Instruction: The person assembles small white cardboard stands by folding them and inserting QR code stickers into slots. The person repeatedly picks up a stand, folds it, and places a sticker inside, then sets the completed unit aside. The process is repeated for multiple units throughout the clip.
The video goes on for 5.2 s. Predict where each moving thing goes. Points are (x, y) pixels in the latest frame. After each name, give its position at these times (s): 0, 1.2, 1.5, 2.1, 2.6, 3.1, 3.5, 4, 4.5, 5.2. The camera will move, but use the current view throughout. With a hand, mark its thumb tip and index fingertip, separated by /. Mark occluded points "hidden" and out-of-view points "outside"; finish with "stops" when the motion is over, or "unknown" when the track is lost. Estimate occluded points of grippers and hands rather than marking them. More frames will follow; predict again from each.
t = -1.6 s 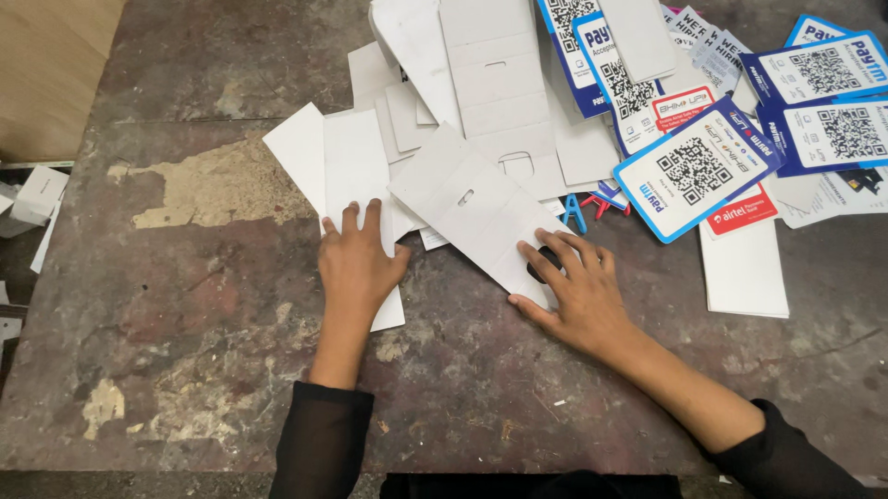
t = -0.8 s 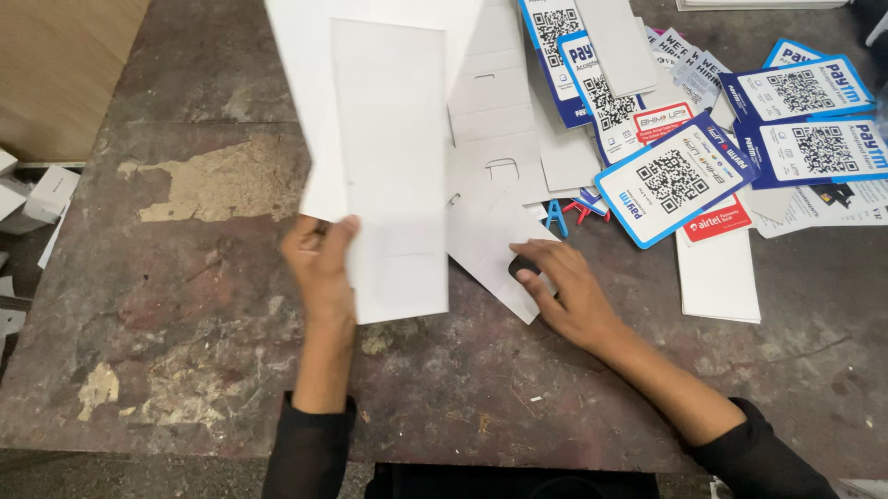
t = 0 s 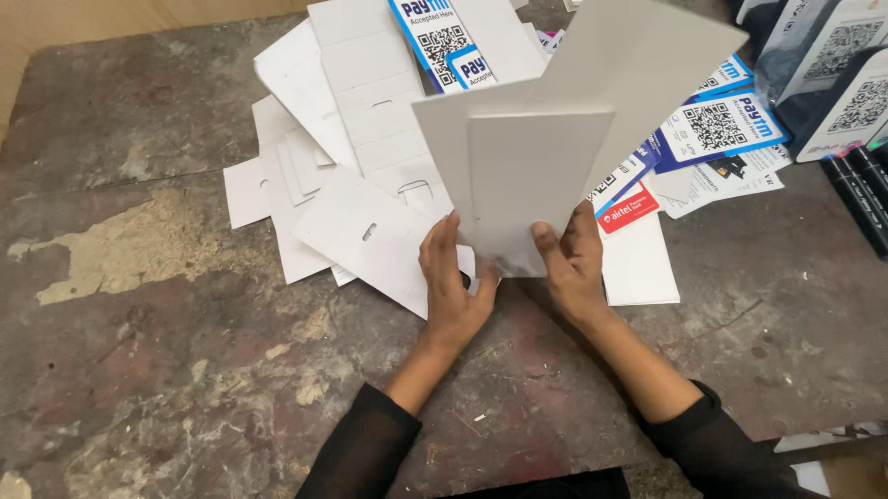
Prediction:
bunch of long white cards: (541, 173) (503, 194) (504, 191) (503, 171) (533, 154) (599, 140) outside outside outside outside
left hand: (492, 263)/(452, 214) (504, 273)/(442, 219) (495, 260)/(449, 215) (490, 249)/(453, 215) (510, 232)/(472, 175) (534, 166)/(545, 143) (559, 26)/(582, 24) (611, 79)/(598, 99) (609, 92)/(593, 114) (606, 97)/(589, 118)
right hand: (539, 227)/(547, 199) (508, 246)/(520, 203) (507, 243)/(520, 199) (512, 237)/(521, 193) (580, 206)/(584, 164) (623, 168)/(598, 142) (695, 29)/(696, 10) outside outside outside

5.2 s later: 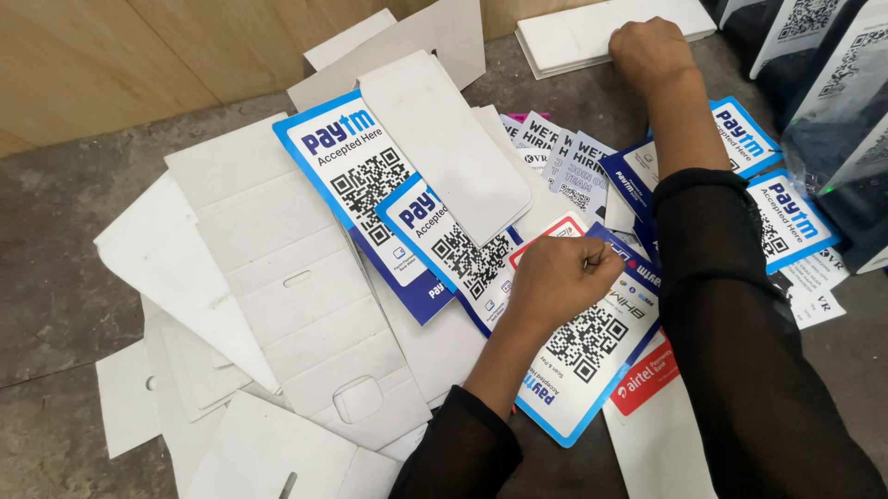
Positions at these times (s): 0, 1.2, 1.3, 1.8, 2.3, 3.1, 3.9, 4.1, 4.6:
bunch of long white cards: (610, 30) (613, 21) (612, 24) (610, 27) (624, 29) (659, 130) stops
bunch of long white cards: (659, 444) (659, 444) (659, 444) (659, 444) (659, 444) (659, 444) (659, 444) (659, 444) outside
Paytm BHIM UPI QR sticker: (588, 340) (588, 340) (588, 340) (588, 340) (588, 340) (564, 373) outside outside outside
blue Paytm QR sticker: (770, 229) (770, 229) (770, 229) (770, 229) (770, 229) (736, 266) (727, 405) (728, 416) (730, 408)
blue Paytm QR sticker: (715, 150) (715, 150) (715, 150) (715, 150) (715, 150) (665, 194) (674, 310) (681, 324) (681, 312)
blue Paytm QR sticker: (671, 113) (671, 113) (671, 113) (671, 113) (671, 113) (671, 113) (690, 241) (694, 257) (701, 256)
blue Paytm QR sticker: (465, 254) (465, 254) (465, 254) (465, 254) (465, 254) (465, 254) (399, 334) (391, 345) (393, 351)
blue Paytm QR sticker: (369, 191) (369, 191) (369, 191) (369, 191) (369, 191) (369, 191) (369, 227) (359, 241) (359, 241)
red Airtel UPI sticker: (645, 377) (645, 377) (645, 377) (645, 377) (645, 377) (645, 377) outside outside outside
white cardboard stand blank with slot and hole: (297, 464) (297, 464) (297, 464) (297, 464) (297, 464) (297, 464) outside outside outside
bunch of hiring flyers: (812, 288) (812, 288) (812, 288) (812, 288) (812, 288) (812, 288) (795, 304) (795, 315) (787, 300)
left hand: (613, 257)/(593, 282) (617, 256)/(600, 276) (614, 257)/(606, 270) (617, 256)/(608, 270) (617, 251)/(604, 267) (620, 314)/(624, 265) (523, 445)/(535, 393) (506, 453)/(506, 423) outside/(516, 456)
right hand: (631, 46)/(632, 48) (543, 91)/(531, 70) (543, 98)/(529, 74) (537, 86)/(532, 80) (560, 70)/(545, 50) (623, 234)/(639, 184) (629, 386)/(655, 330) (605, 435)/(610, 406) outside/(571, 450)

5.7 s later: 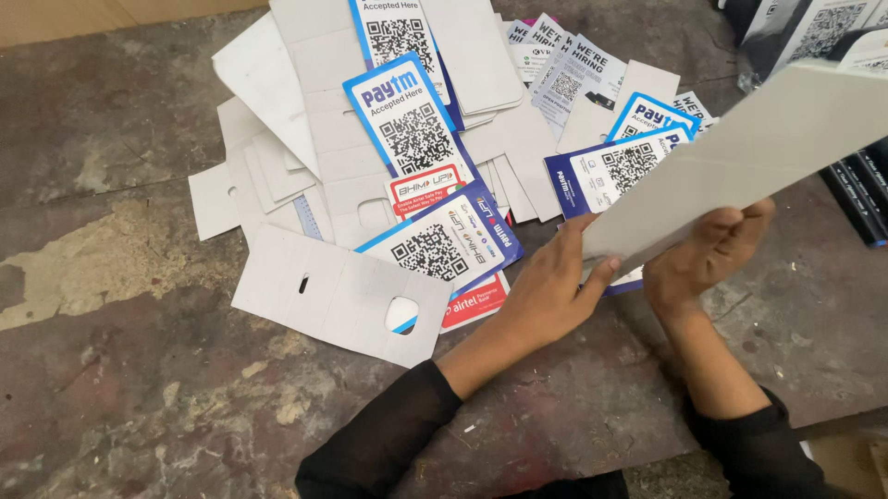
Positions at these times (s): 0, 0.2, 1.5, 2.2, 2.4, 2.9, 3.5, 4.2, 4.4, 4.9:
bunch of long white cards: (735, 159) (633, 187) (577, 155) (576, 106) (585, 70) (573, 65) (564, 91) outside outside outside
left hand: (611, 260)/(589, 217) (578, 249)/(554, 205) (537, 225)/(521, 196) (548, 147)/(540, 102) (552, 122)/(548, 68) (542, 127)/(539, 78) (536, 109)/(563, 89) (549, 119)/(544, 114) (543, 124)/(541, 117) (540, 126)/(542, 120)
right hand: (722, 216)/(714, 194) (620, 227)/(632, 205) (577, 210)/(572, 195) (598, 189)/(627, 144) (588, 189)/(612, 146) (567, 196)/(595, 142) (621, 118)/(596, 86) outside outside outside

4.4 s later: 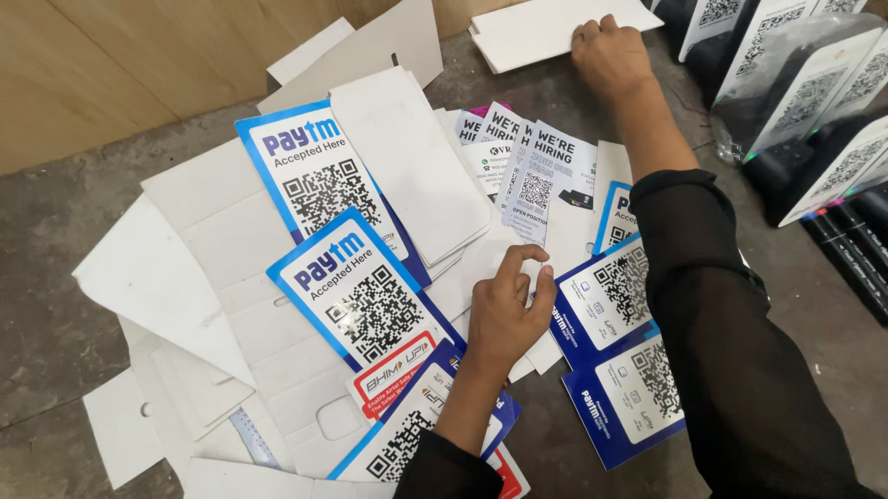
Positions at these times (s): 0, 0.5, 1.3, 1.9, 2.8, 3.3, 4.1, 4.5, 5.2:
bunch of long white cards: (565, 24) (551, 23) (556, 23) (558, 28) (613, 182) stops
Paytm BHIM UPI QR sticker: (409, 437) (409, 437) (409, 437) (409, 437) (409, 437) (378, 449) (366, 459) stops
blue Paytm QR sticker: (652, 384) (652, 384) (652, 384) (652, 384) (663, 409) (628, 492) outside outside outside
blue Paytm QR sticker: (622, 288) (622, 288) (622, 288) (622, 288) (628, 310) (594, 388) (571, 441) (599, 482) (599, 477)
blue Paytm QR sticker: (620, 215) (620, 215) (620, 215) (620, 215) (620, 215) (592, 287) (585, 340) (621, 374) (648, 391)
blue Paytm QR sticker: (369, 308) (369, 308) (369, 308) (369, 308) (369, 308) (369, 308) (322, 353) (322, 360) (313, 367)
red Airtel UPI sticker: (511, 475) (511, 475) (511, 475) (511, 475) (511, 475) (468, 488) outside stops
bunch of hiring flyers: (723, 253) (723, 253) (723, 253) (723, 253) (723, 253) (690, 279) (692, 302) (704, 311) (694, 307)
left hand: (548, 270)/(543, 261) (544, 274)/(544, 263) (540, 280)/(544, 262) (540, 283)/(544, 262) (566, 316)/(578, 291) (518, 389)/(538, 363) (453, 387)/(454, 363) (470, 387)/(456, 361) (466, 380)/(448, 356)
right hand: (590, 48)/(589, 31) (585, 30)/(587, 25) (580, 66)/(582, 31) (576, 57)/(577, 43) (606, 334)/(606, 287) (562, 404)/(564, 349) (540, 449)/(540, 394) (539, 443)/(548, 396) (552, 413)/(579, 375)

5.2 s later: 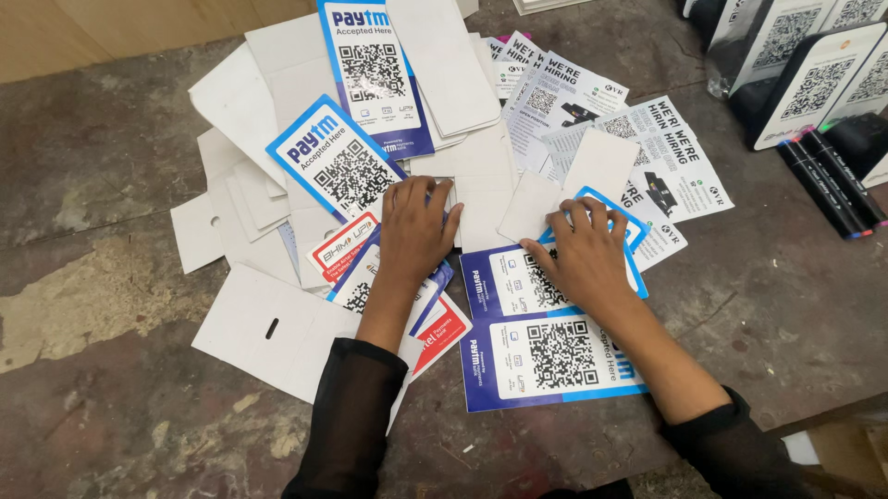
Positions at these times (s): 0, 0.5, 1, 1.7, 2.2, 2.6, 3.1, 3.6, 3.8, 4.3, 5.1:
blue Paytm QR sticker: (552, 277) (547, 284) (546, 305) (542, 303) (550, 308) stops
blue Paytm QR sticker: (604, 226) (604, 235) (585, 234) (588, 236) (603, 237) stops
blue Paytm QR sticker: (347, 173) (320, 190) (316, 193) stops
small white folded cardboard piece: (531, 208) (531, 208) (499, 215) (461, 180) (452, 167) (430, 149) (425, 151) (423, 149) (422, 149) (412, 151) (413, 164)
left hand: (459, 205)/(447, 183) (435, 193)/(413, 166) (444, 202)/(433, 167) (439, 205)/(433, 176) (436, 206)/(432, 177) (438, 208)/(421, 164) stops
right hand: (526, 245)/(553, 222) (506, 256)/(532, 211) (525, 253)/(529, 197) (480, 210)/(522, 170) (488, 204)/(496, 149) (470, 181)/(467, 135) (467, 191)/(470, 143) (465, 192)/(465, 145) (461, 189)/(464, 142) (457, 194)/(460, 143) (470, 197)/(462, 152)

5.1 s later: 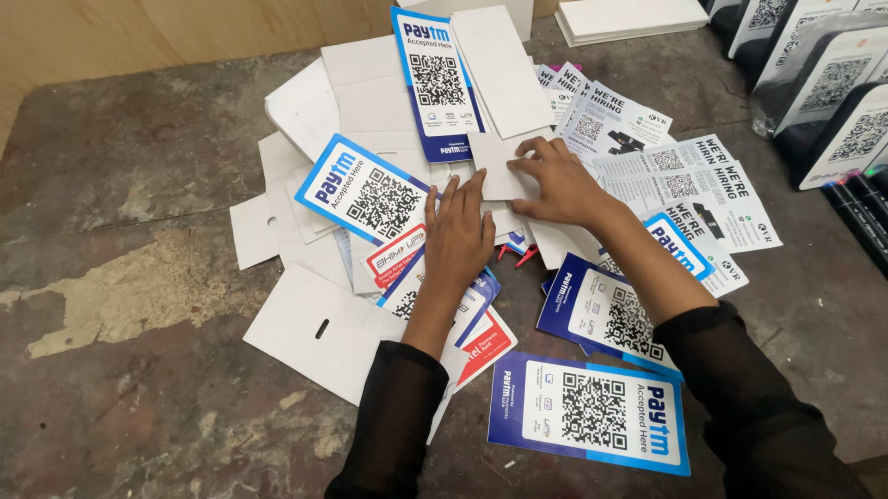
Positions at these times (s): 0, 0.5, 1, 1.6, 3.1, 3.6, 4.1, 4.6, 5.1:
blue Paytm QR sticker: (623, 320) (654, 341) stops
blue Paytm QR sticker: (667, 252) (683, 278) (692, 274) stops
small white folded cardboard piece: (501, 165) (518, 196) (518, 182) (515, 177) (514, 182) (514, 181) (526, 179) (511, 199) (511, 196)
left hand: (488, 215)/(481, 172) (487, 221)/(484, 169) (514, 223)/(488, 171) (520, 222)/(480, 165) (516, 221)/(493, 167) (513, 222)/(492, 170) (505, 224)/(491, 170) (485, 206)/(481, 170) (490, 201)/(474, 164)
right hand: (518, 209)/(512, 166) (535, 237)/(527, 197) (536, 228)/(525, 183) (529, 224)/(528, 185) (512, 229)/(520, 189) (525, 230)/(528, 188) (531, 226)/(536, 181) (519, 251)/(520, 201) (521, 251)/(523, 199)

